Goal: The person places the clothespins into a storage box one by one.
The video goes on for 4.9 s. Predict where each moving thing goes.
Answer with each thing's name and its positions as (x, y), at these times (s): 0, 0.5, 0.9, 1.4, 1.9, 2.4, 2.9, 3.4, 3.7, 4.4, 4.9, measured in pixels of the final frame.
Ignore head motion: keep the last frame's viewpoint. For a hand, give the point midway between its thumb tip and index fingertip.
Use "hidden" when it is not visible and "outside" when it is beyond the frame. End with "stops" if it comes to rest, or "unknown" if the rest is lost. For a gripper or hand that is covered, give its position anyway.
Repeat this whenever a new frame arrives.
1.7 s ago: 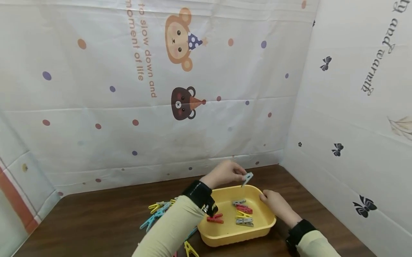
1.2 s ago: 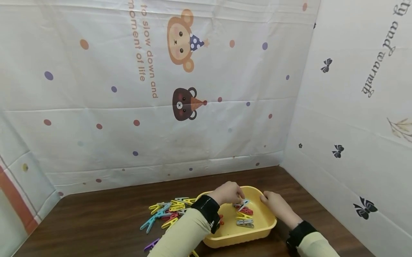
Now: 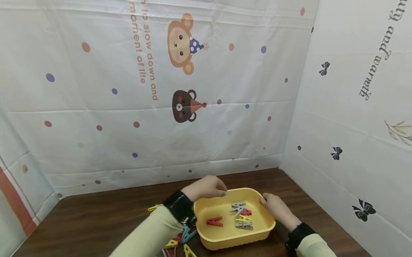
teal clothespin: (147, 226) (147, 226) (147, 226) (146, 227) (160, 197) (174, 166) (222, 164) (242, 185) (241, 196) (231, 204) (224, 209)
left hand: (227, 197) (162, 216) (149, 227) (148, 231) unknown

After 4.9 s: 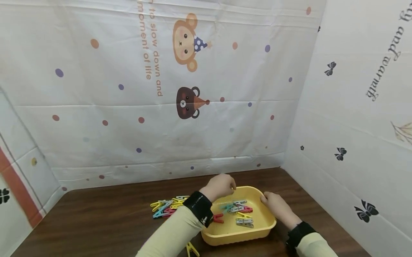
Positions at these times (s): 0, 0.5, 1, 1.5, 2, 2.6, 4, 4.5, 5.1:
teal clothespin: (160, 213) (160, 213) (160, 213) (162, 207) (163, 205) (157, 203) (247, 191) (236, 206) (224, 213)
left hand: (235, 193) (196, 192) (160, 209) (162, 210) (161, 209) (157, 205) (249, 193) (238, 213) (235, 195)

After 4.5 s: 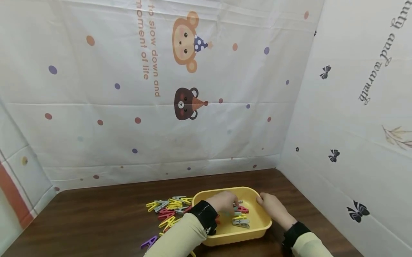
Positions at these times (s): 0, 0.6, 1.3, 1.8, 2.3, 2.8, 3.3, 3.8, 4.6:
teal clothespin: (234, 208) (221, 213) stops
yellow clothespin: (153, 206) (153, 206) (153, 206) (153, 206) (155, 202) (155, 201) (160, 182) (198, 176) (242, 185)
left hand: (237, 214) (235, 197) (196, 185) (157, 200) (154, 205) (152, 205) (160, 187) (199, 179) (244, 189)

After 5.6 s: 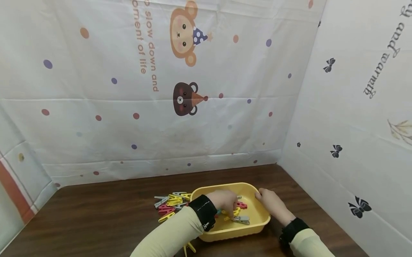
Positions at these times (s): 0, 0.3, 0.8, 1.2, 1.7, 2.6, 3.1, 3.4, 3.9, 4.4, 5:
gray clothespin: (161, 202) (161, 202) (161, 202) (161, 202) (161, 202) (163, 199) (161, 191) (173, 174) (220, 168) (236, 194) (229, 203)
left hand: (234, 218) (238, 207) (202, 192) (168, 198) (157, 206) (162, 205) (158, 196) (170, 177) (219, 171) (235, 198) (226, 206)

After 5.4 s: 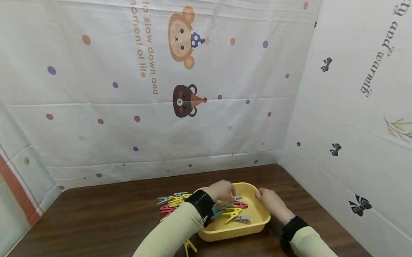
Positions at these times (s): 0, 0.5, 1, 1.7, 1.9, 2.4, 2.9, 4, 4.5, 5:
purple clothespin: (152, 239) (152, 239) (152, 239) (154, 238) (153, 239) (152, 237) (152, 226) (232, 187) (228, 198) (225, 201)
left hand: (235, 201) (228, 183) (161, 237) (153, 246) (152, 246) (151, 244) (149, 228) (230, 188) (224, 194) (223, 197)

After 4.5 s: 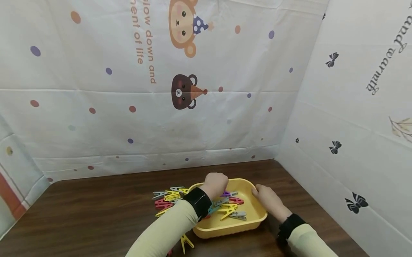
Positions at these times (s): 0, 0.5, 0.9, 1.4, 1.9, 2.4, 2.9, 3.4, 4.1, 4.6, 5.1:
yellow clothespin: (184, 191) (184, 191) (184, 191) (184, 191) (184, 191) (184, 193) (183, 194) (183, 170) (240, 172) (247, 199) (252, 211)
left hand: (222, 190) (221, 192) (228, 189) (191, 173) (185, 192) (192, 196) (183, 197) (186, 172) (244, 174) (252, 201) (250, 209)

